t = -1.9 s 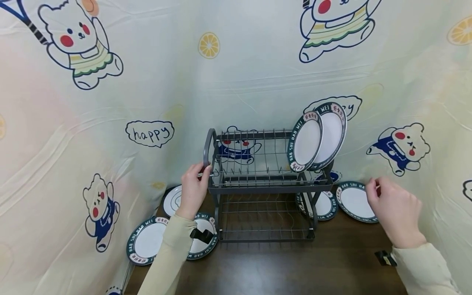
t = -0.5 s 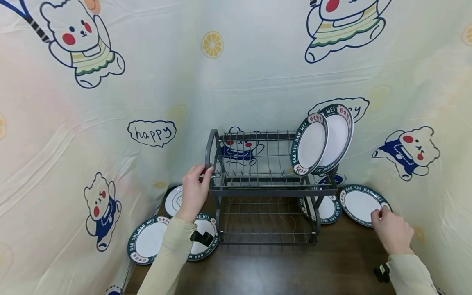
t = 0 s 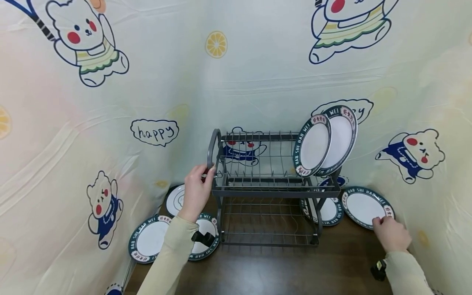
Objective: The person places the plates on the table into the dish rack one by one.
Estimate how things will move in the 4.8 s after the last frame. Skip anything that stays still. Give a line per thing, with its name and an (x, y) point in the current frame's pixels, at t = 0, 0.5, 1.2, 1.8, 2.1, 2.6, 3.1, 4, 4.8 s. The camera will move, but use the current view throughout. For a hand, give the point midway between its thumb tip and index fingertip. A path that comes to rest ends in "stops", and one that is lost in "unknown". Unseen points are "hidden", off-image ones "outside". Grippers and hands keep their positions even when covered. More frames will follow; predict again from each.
white plate with green lettered rim: (367, 208) (367, 208) (367, 208) (367, 209) (368, 210) (369, 212) (369, 213) (370, 215) (382, 209)
right hand: (375, 226) (374, 228) (367, 234) stops

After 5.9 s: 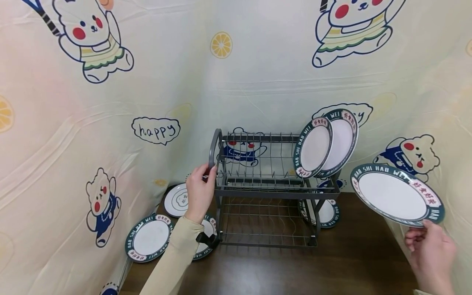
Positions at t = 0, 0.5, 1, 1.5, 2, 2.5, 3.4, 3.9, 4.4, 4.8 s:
white plate with green lettered rim: (396, 195) (405, 188) (416, 180) (429, 170) (418, 152) (383, 133) (334, 127) (320, 134) (310, 141) (306, 145)

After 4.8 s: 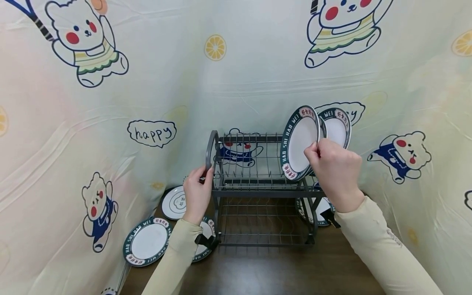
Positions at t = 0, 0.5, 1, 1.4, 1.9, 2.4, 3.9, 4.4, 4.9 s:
right hand: (314, 152) (307, 151) (305, 149) (304, 150) (306, 149) (313, 152) (353, 179) (353, 184) (351, 191)

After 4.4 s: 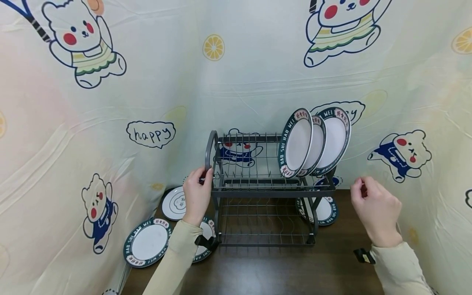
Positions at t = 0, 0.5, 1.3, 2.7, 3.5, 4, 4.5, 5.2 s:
right hand: (353, 184) (351, 191) (346, 204) (326, 225) (324, 228) (323, 228) (325, 230) (329, 231)

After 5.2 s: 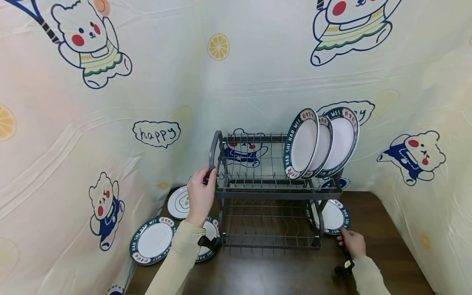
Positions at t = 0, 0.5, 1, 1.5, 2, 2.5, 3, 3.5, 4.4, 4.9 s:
smaller white plate with green lettered rim: (329, 216) (334, 217) (337, 218) (344, 219) (349, 217) (356, 213) (359, 210) (364, 211) (372, 214) (377, 215)
right hand: (335, 234) (339, 236) (341, 235) (348, 236) (356, 238) (362, 235) (367, 233) (375, 234) (385, 236) (394, 240)

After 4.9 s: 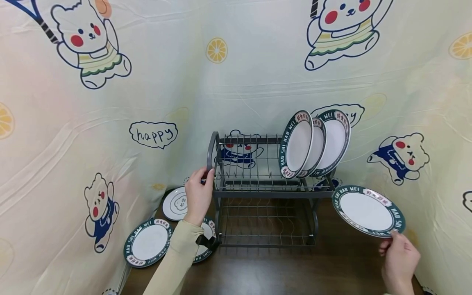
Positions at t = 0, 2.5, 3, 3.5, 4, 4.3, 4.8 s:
smaller white plate with green lettered rim: (368, 211) hidden hidden (372, 192) (349, 171) (337, 159) (326, 146)

